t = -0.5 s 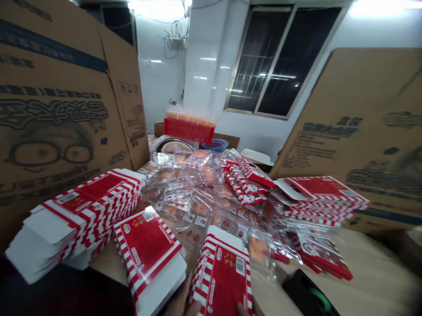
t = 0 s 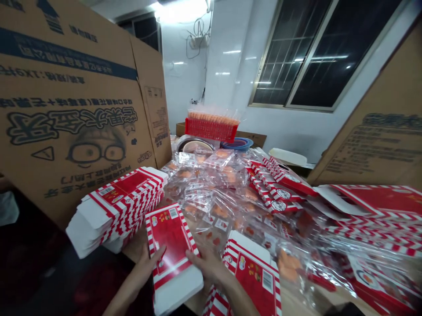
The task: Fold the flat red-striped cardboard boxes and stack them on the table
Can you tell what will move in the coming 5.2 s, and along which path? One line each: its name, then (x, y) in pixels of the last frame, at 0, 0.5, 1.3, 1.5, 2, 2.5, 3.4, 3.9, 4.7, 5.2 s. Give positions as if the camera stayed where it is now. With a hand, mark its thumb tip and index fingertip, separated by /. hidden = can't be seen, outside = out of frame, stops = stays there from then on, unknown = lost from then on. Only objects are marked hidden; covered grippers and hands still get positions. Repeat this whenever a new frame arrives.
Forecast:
short stack of flat red-striped boxes: (171, 253) (150, 225) (160, 230) stops
stack of flat red-striped boxes: (247, 285) (247, 285) outside outside outside stops
red-striped cardboard box: (254, 279) (254, 279) (252, 314) (254, 314) outside outside outside outside outside outside
left hand: (159, 236)/(153, 230) (156, 231)/(159, 221) (233, 264)/(231, 246) (235, 271)/(235, 253) (272, 259)/(261, 263) (277, 286)/(262, 287) (243, 260)/(247, 264) (244, 266)/(244, 273) (245, 269)/(243, 261) (244, 272)/(246, 273)

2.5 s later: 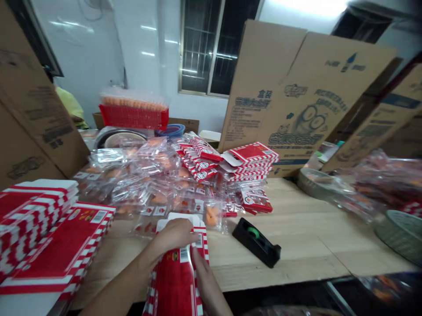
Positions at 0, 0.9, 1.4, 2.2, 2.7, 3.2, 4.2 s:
red-striped cardboard box: (177, 276) (182, 276) (181, 282) (181, 290) (177, 290) (175, 287) (189, 291)
left hand: (198, 235)/(188, 243) (172, 232)/(179, 233) (175, 236)/(176, 241) (174, 238)/(174, 232) (172, 241)/(176, 240) (169, 234)/(166, 233) (187, 240)/(188, 239)

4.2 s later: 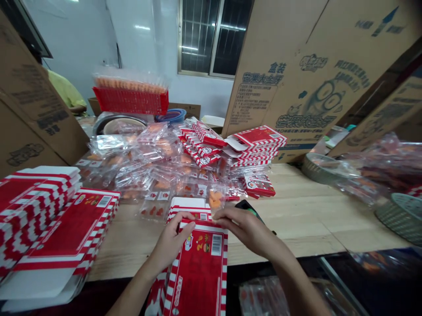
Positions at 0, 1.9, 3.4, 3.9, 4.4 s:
red-striped cardboard box: (198, 270) (283, 213) (280, 212) stops
red-striped cardboard box: hidden (194, 259) (192, 261) (192, 266) (192, 269)
left hand: (192, 222)/(193, 221) (196, 222)/(191, 219) (176, 214)/(177, 205) (180, 219)/(183, 221) (179, 220)/(183, 223)
right hand: (220, 221)/(216, 225) (292, 213)/(300, 210) (217, 221)/(212, 217) (213, 217)/(212, 218) (216, 220)/(207, 218)

